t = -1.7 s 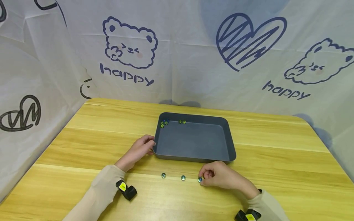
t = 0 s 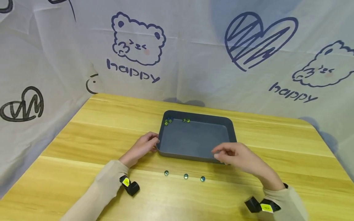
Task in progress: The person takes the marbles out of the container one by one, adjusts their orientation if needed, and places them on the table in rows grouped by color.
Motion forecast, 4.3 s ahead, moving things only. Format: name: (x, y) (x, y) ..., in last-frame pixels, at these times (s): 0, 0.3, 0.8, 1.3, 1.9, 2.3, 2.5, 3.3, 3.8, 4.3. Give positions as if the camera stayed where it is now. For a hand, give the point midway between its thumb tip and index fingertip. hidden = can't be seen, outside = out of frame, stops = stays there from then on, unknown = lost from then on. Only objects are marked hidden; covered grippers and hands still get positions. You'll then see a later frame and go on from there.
blue glass marble: (171, 118) (171, 118) (171, 118) (172, 117) (172, 116) (173, 115) (175, 111) (185, 123) (202, 138) (216, 155)
right hand: (210, 151) (194, 125) (179, 116) (175, 117) (172, 118) (172, 113) (174, 111) (184, 124) (200, 139) (212, 154)

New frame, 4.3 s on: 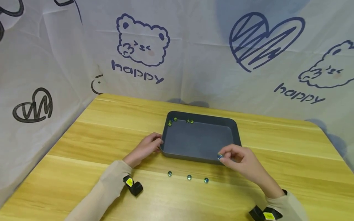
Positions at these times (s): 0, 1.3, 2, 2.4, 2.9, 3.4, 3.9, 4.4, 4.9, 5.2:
blue glass marble: (220, 157) (225, 183) stops
right hand: (217, 155) (220, 180) stops

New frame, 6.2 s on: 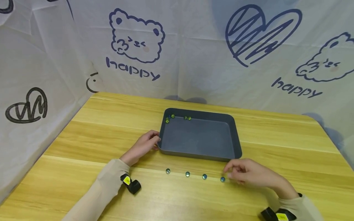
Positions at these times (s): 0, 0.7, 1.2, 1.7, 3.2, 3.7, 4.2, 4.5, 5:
blue glass marble: (170, 117) (170, 117) (170, 117) (170, 117) hidden (173, 112) (187, 116) (195, 132) (218, 154)
right hand: (222, 171) (219, 160) (205, 129) (182, 109) (168, 118) (171, 111) (185, 117) (194, 131) (214, 153)

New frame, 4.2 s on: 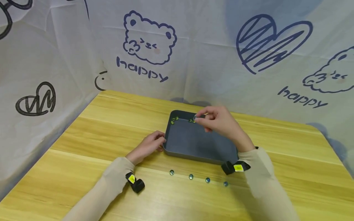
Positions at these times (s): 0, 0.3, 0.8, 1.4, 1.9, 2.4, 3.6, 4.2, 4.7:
blue glass marble: (195, 118) (203, 135) (225, 158) (238, 172) (247, 183) (246, 184) stops
right hand: (193, 119) (202, 134) (222, 156) (235, 169) (243, 178) (241, 180) (240, 184) stops

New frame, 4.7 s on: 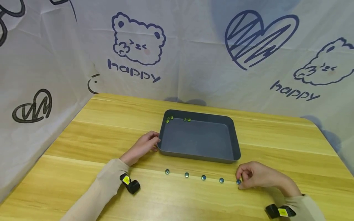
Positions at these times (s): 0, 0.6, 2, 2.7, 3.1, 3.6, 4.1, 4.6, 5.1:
yellow-green glass marble: (189, 120) (189, 120) (189, 120) (189, 120) (189, 120) (190, 116) (191, 113) (189, 106) (186, 110)
right hand: (234, 179) (238, 176) (209, 126) (196, 118) (189, 119) (188, 119) (191, 113) (187, 107) (186, 113)

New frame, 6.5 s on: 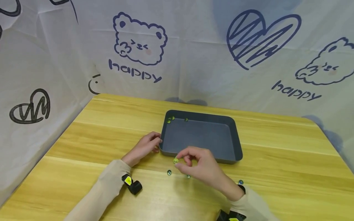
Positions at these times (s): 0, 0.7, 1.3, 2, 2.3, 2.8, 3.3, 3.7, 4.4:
yellow-green glass marble: (176, 161) (168, 180) (168, 189) (167, 192) stops
right hand: (175, 161) (167, 178) (168, 186) (167, 190) stops

